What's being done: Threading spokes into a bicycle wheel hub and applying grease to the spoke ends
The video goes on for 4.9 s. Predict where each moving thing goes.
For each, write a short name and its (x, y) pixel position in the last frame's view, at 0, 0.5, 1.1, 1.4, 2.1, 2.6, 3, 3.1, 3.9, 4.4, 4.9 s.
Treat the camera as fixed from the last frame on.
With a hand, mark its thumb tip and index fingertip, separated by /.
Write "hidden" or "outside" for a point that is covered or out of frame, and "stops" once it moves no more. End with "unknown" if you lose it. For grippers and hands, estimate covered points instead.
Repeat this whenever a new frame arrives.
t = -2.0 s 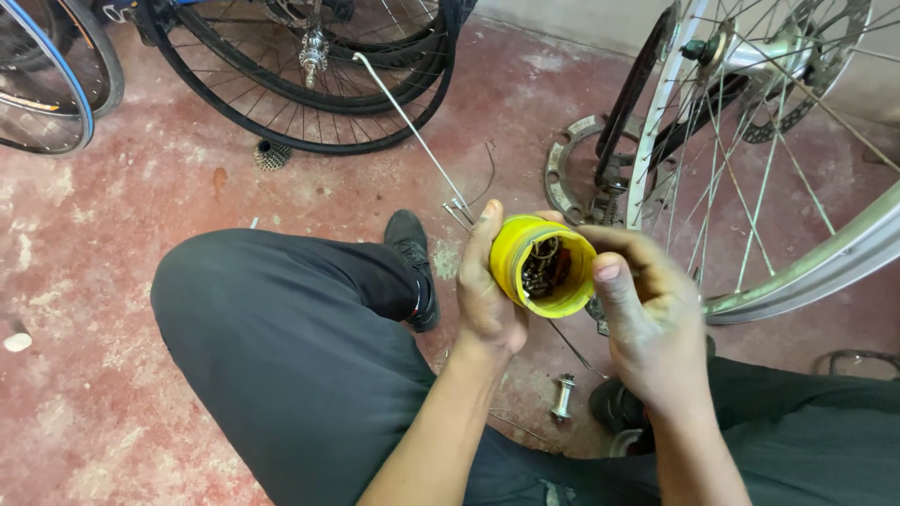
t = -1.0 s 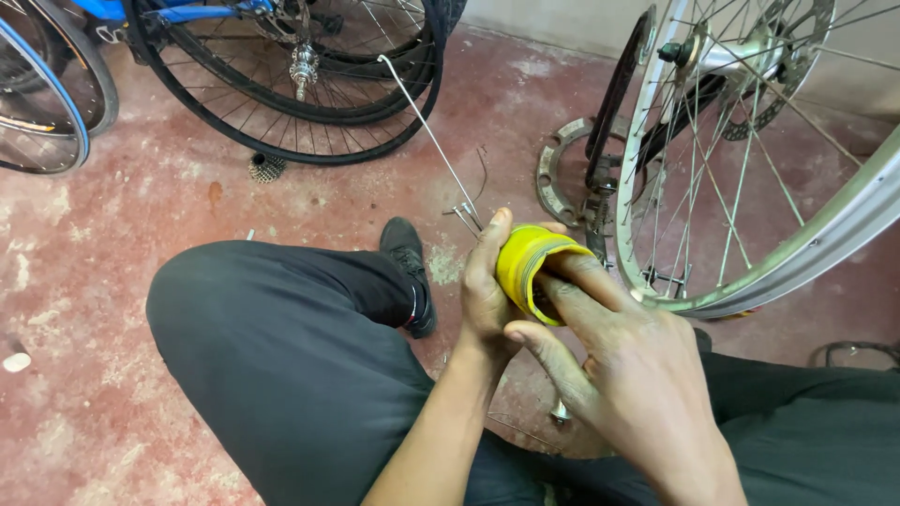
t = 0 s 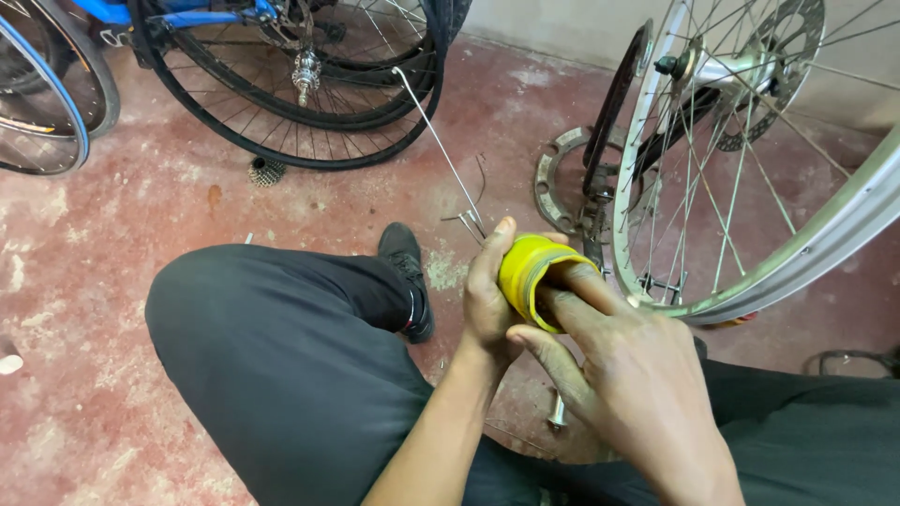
small yellow jar of metal parts: (543, 281) (543, 281) (552, 289) (556, 289) (557, 289) (557, 289) (557, 288) (552, 288) (526, 254) (531, 249) (529, 262)
bunch of metal spokes: (478, 231) (481, 233) (494, 243) (493, 242) (493, 243) (493, 242) (494, 241) (491, 239) (468, 233) (460, 225) (463, 223)
left hand: (500, 225)/(556, 240) (499, 228)/(553, 237) (511, 236)/(567, 250) (510, 236)/(568, 249) (510, 237)/(569, 249) (511, 236)/(568, 250) (510, 237)/(567, 249) (507, 235)/(558, 245) (483, 214)/(514, 244) (478, 210)/(517, 217) (479, 204)/(527, 217)
right hand: (522, 338)/(549, 307) (569, 310)/(566, 293) (563, 310)/(588, 277) (576, 309)/(592, 285) (571, 322)/(583, 297) (561, 333)/(578, 301) (567, 329)/(584, 305) (560, 328)/(570, 298) (580, 256)/(537, 255) (566, 275)/(555, 222) (562, 289)/(556, 215)

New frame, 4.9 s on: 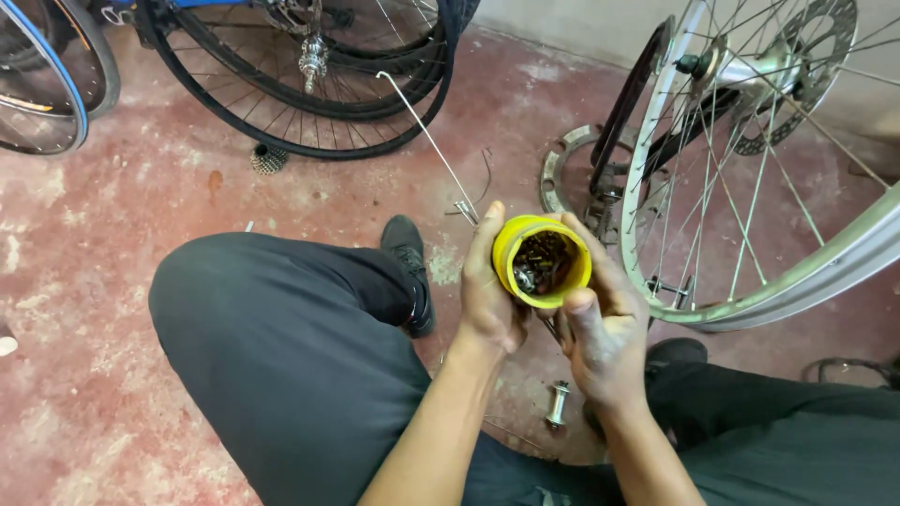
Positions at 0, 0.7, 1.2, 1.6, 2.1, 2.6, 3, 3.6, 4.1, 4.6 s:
small yellow jar of metal parts: (541, 261) (549, 254) (547, 258) (554, 272) (562, 274) (562, 275) (554, 275) (550, 283) (552, 275) (557, 270)
bunch of metal spokes: (474, 218) (485, 229) (480, 223) (488, 221) (489, 225) (489, 225) (485, 226) (483, 232) (484, 234) (487, 227)
left hand: (492, 198)/(540, 214) (498, 205)/(528, 232) (497, 201)/(534, 232) (509, 211)/(578, 224) (511, 215)/(574, 226) (511, 215)/(575, 226) (508, 215)/(572, 225) (505, 223)/(566, 234) (507, 226)/(558, 239) (508, 220)/(563, 233)
right hand: (579, 292)/(573, 215) (573, 270)/(572, 230) (575, 289)/(575, 218) (629, 302)/(640, 278) (589, 364)/(575, 335) (571, 357)/(571, 318) (560, 374)/(556, 325) (557, 371)/(533, 316) (553, 332)/(553, 307) (544, 331)/(547, 304)

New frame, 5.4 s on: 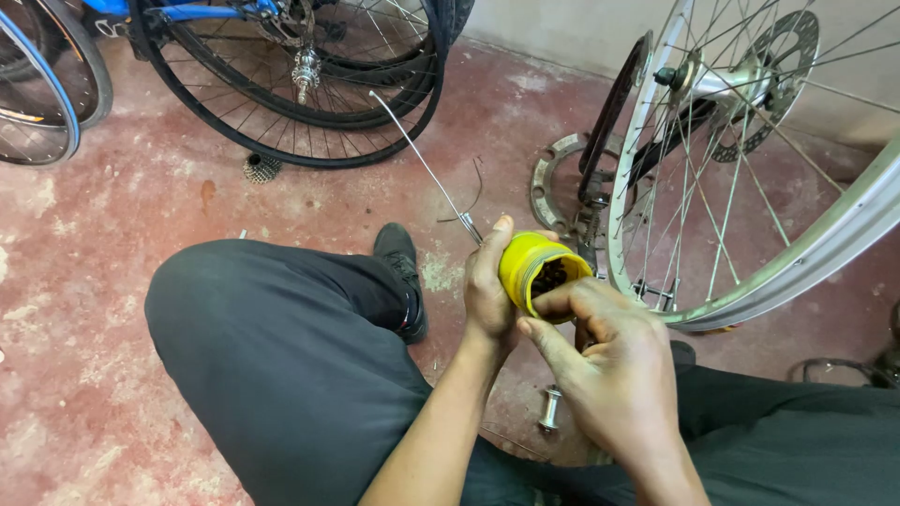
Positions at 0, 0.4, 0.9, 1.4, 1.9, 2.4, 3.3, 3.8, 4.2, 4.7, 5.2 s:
small yellow jar of metal parts: (543, 275) (544, 281) (541, 290) (540, 286) (545, 284) (538, 267) (479, 262) (485, 270) stops
bunch of metal spokes: (475, 235) (474, 236) (479, 243) (480, 246) (483, 243) (480, 228) (398, 211) (416, 214) (428, 214) (420, 198) (430, 187)
left hand: (498, 225)/(548, 238) (499, 229)/(547, 244) (500, 239)/(546, 259) (500, 240)/(534, 263) (506, 236)/(532, 258) (501, 223)/(531, 235) (417, 194)/(441, 206) (426, 206)/(453, 219) (447, 211)/(453, 220) (427, 185)/(449, 194) (430, 174)/(459, 194)
right hand: (535, 334)/(543, 320) (531, 343)/(544, 335) (536, 358)/(536, 333) (535, 340)/(535, 324) (544, 343)/(546, 322) (557, 320)/(552, 288) (470, 288)/(496, 251) (492, 372)/(498, 368) (457, 357)/(458, 361) (469, 407)/(471, 401) (456, 391)/(463, 392)

